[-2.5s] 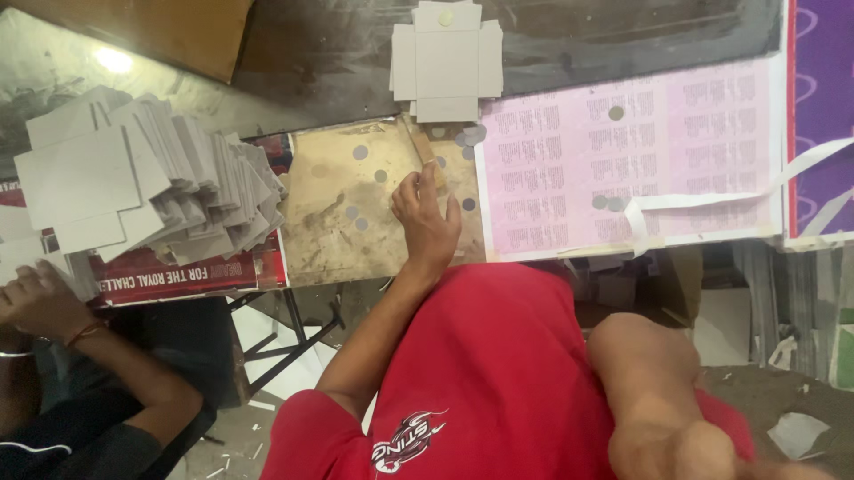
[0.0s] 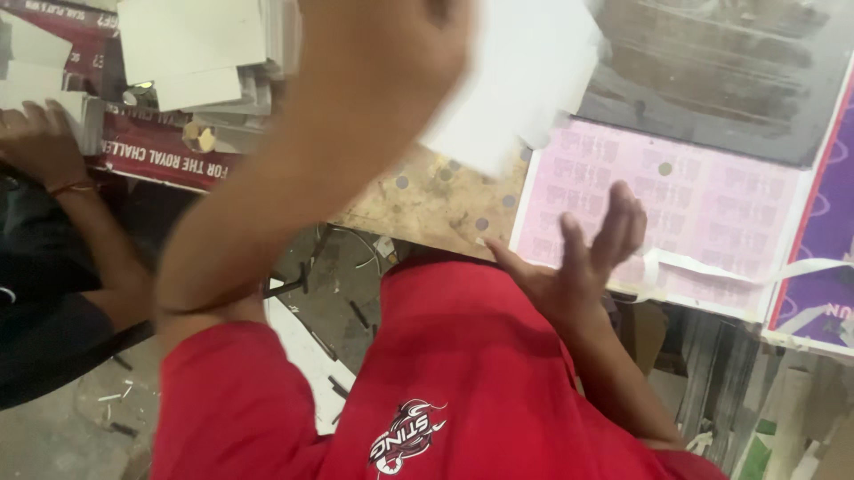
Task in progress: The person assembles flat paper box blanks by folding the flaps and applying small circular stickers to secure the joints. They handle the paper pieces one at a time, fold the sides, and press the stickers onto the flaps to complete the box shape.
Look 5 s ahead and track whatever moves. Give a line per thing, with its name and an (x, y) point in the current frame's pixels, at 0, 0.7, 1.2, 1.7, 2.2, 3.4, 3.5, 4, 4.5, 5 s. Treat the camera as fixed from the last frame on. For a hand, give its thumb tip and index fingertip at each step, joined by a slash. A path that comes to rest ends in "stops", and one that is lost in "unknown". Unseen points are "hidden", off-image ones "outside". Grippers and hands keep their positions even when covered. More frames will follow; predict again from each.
grey flat box blank: (514, 80) (568, 140) stops
white tape backing strip: (701, 269) (701, 269) (696, 267) (715, 267) (746, 250) (713, 262) (714, 263) (711, 262) (713, 256) (720, 259)
small metal disc: hidden hidden hidden (616, 243) (610, 248) (299, 194) (300, 192) (304, 186) stops
left hand: (468, 5)/(455, 10) (545, 195)/(542, 182) (592, 241)/(600, 228) (605, 250)/(615, 238) (590, 247)/(591, 243) (302, 183)/(296, 180) (306, 188)/(301, 176) (296, 194)/(285, 191) (565, 238)/(569, 221) (607, 254)/(613, 246)
right hand: (500, 235)/(569, 211) (609, 177)/(655, 164) (634, 270)/(635, 272) (639, 284)/(632, 278) (637, 260)/(652, 234) (616, 252)/(619, 251) (621, 252)/(621, 252) (627, 255)/(620, 255) (625, 255)/(638, 244) (623, 257)/(632, 248)

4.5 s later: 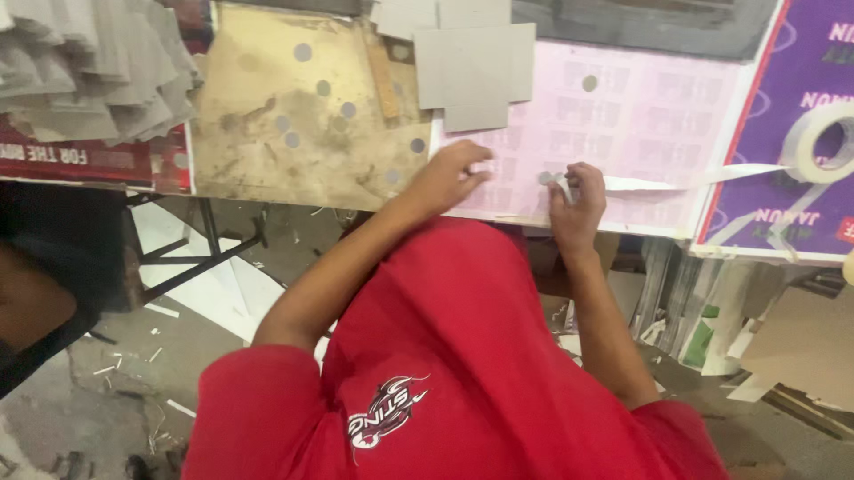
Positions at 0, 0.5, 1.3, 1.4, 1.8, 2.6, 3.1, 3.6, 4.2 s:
white tape backing strip: (634, 184) (641, 183) (651, 186) (652, 186) (651, 185) (648, 186) (643, 189) stops
small metal disc: (544, 177) (552, 176) (535, 179) (534, 180) (537, 174) (546, 176) (323, 156) (163, 174) (162, 163)
left hand: (489, 176)/(492, 156) (539, 184)/(544, 174) (529, 189)/(534, 174) (528, 187)/(532, 173) (535, 180)/(536, 172) (539, 182)/(543, 180) (333, 148)/(323, 150) (159, 175)/(163, 168) (161, 175)/(152, 174)
right hand: (556, 184)/(567, 171) (556, 185)/(563, 175) (549, 190)/(554, 170) (549, 191)/(554, 170) (549, 186)/(548, 169) (551, 190)/(546, 176) (562, 181)/(557, 174) (570, 181)/(568, 175) (573, 184)/(570, 179)

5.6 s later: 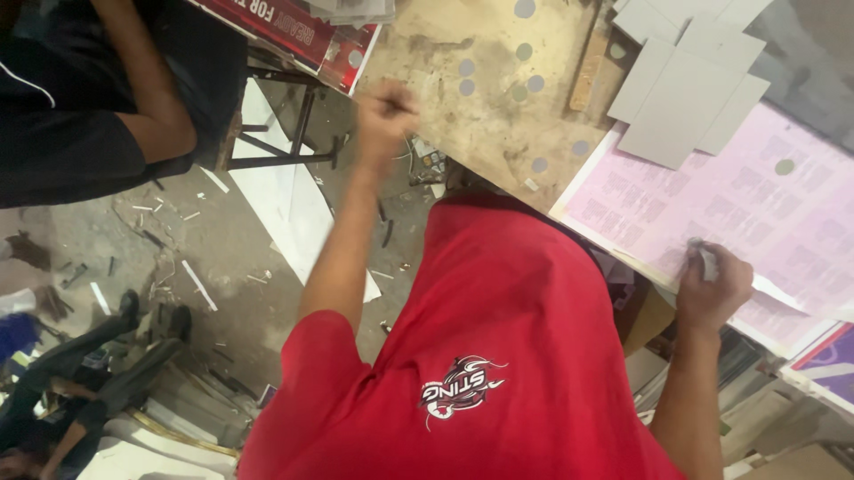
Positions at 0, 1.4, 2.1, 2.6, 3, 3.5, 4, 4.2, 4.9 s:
white tape backing strip: (777, 293) (738, 270) stops
small metal disc: hidden hidden hidden hidden hidden hidden (366, 223) (388, 230) (383, 156)
left hand: (415, 117)/(409, 102) (419, 237)/(418, 234) (376, 177)/(376, 178) unknown
right hand: (695, 253)/(703, 253) (583, 260)/(592, 258) (381, 220)/(378, 210) (410, 212)/(407, 200) (415, 213)/(412, 200) (409, 206)/(411, 192) (383, 222)/(385, 208) (393, 222)/(399, 203) (395, 154)/(398, 136)

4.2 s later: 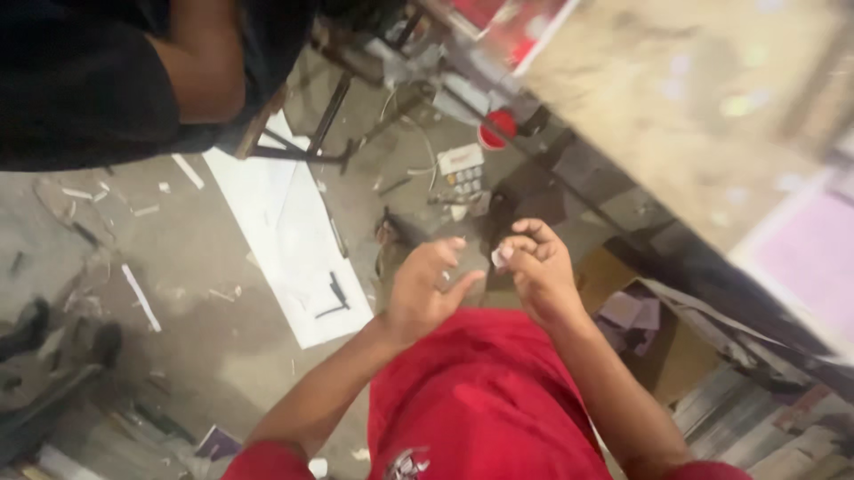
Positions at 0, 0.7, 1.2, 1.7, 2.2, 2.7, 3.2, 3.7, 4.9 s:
small metal disc: (498, 257) (541, 162) outside hidden hidden hidden hidden hidden hidden
left hand: (480, 270)/(459, 251) (528, 165)/(532, 164) outside (444, 24)/(442, 26) (460, 54)/(456, 41) (567, 142)/(565, 136) (797, 295)/(803, 282) (807, 296)/(839, 285) outside
right hand: (508, 248)/(516, 225) (561, 161)/(566, 139) (477, 51)/(475, 3) (468, 35)/(472, 11) (469, 56)/(468, 17) (716, 182)/(747, 166) (794, 307)/(808, 314) (846, 338)/(837, 326) outside

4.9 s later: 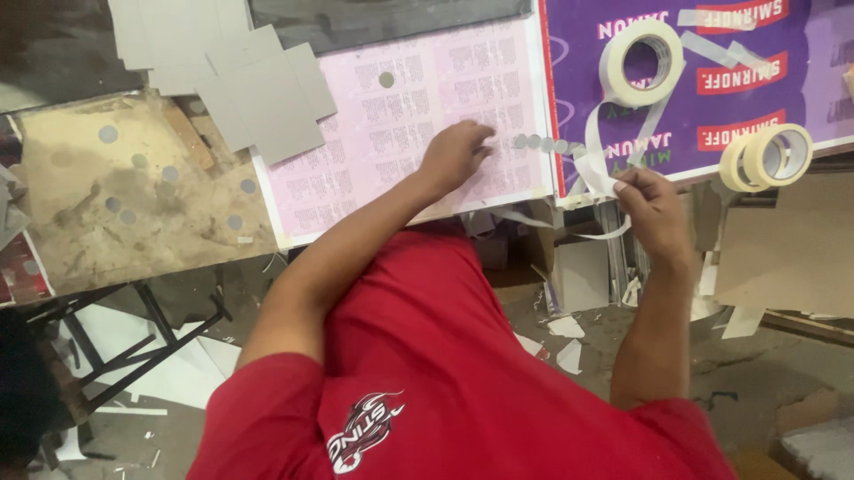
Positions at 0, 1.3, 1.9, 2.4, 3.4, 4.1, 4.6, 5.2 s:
white tape roll: (642, 63) (611, 80) stops
white tape backing strip: (596, 171) (588, 174) (506, 133) (511, 136) (481, 142) (470, 140) stops
tape piece with row of metal discs: (544, 144) (403, 173) (392, 169) (400, 167) (407, 170) (379, 176) stops
left hand: (490, 152)/(493, 135) (347, 187)/(344, 180) (343, 187)/(340, 179) (352, 186)/(346, 178) (357, 187)/(353, 178) (436, 171)/(434, 155) (447, 158)/(438, 149) (447, 163)/(454, 164)
right hand: (618, 185)/(614, 194) (706, 189)/(695, 194) (471, 155)/(470, 142) (523, 137)/(540, 133) (462, 156)/(480, 155) (454, 154)/(462, 151) stops

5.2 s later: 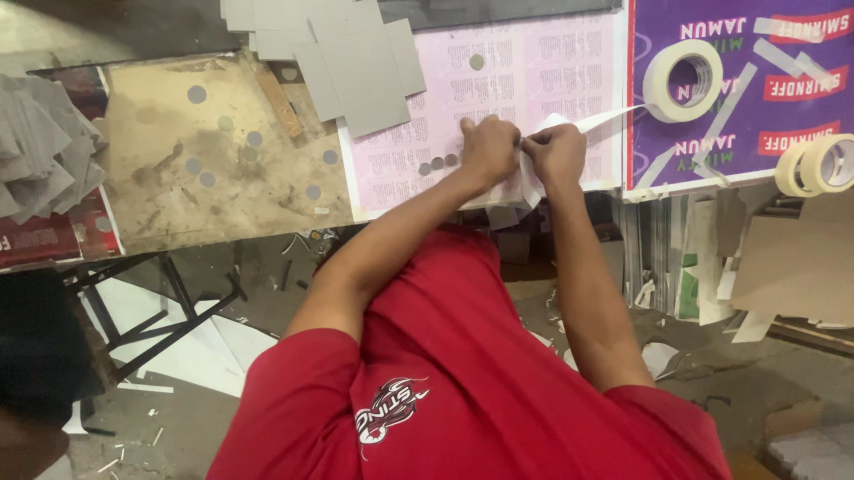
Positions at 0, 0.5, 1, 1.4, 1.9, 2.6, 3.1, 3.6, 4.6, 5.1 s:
white tape backing strip: (558, 124) (558, 125) (558, 125) (556, 124) (560, 123) (545, 129) (537, 140) stops
tape piece with row of metal discs: (447, 161) (323, 165) (294, 187) (292, 184) (290, 185) (286, 181) (284, 175) (283, 186) (289, 203) (280, 195)
left hand: (514, 150)/(521, 152) (326, 155)/(326, 165) (284, 161)/(269, 168) (280, 159)/(276, 160) (277, 167)/(273, 159) (277, 165)/(273, 165) (277, 167)/(272, 162) (256, 174)/(243, 161) (283, 237)/(267, 224) (267, 229)/(261, 225)
right hand: (521, 142)/(529, 138) (528, 136)/(540, 135) (531, 136)/(541, 135) (530, 136)/(541, 136) (537, 139)/(545, 138) (544, 143)/(554, 137) (323, 212)/(295, 172) (311, 195)/(298, 174) (309, 180)/(295, 168) (302, 176)/(297, 167)

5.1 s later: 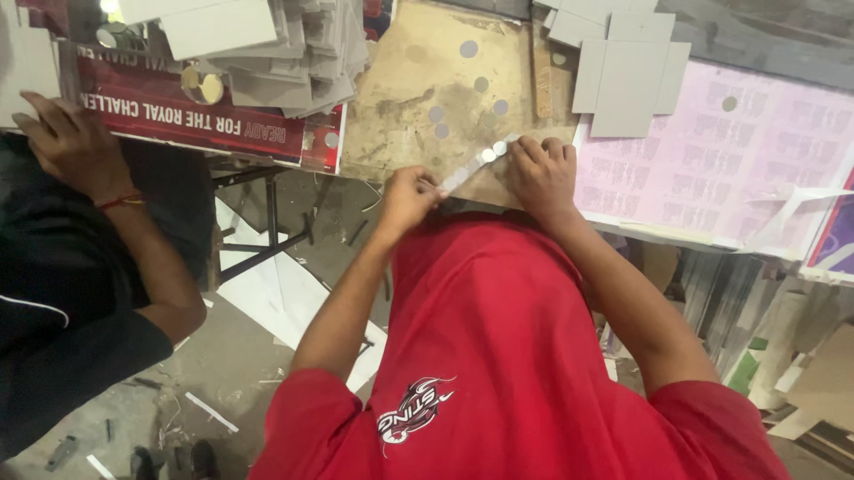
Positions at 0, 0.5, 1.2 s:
left hand: (442, 191)/(437, 185) (415, 168)/(412, 158) (427, 180)/(417, 177)

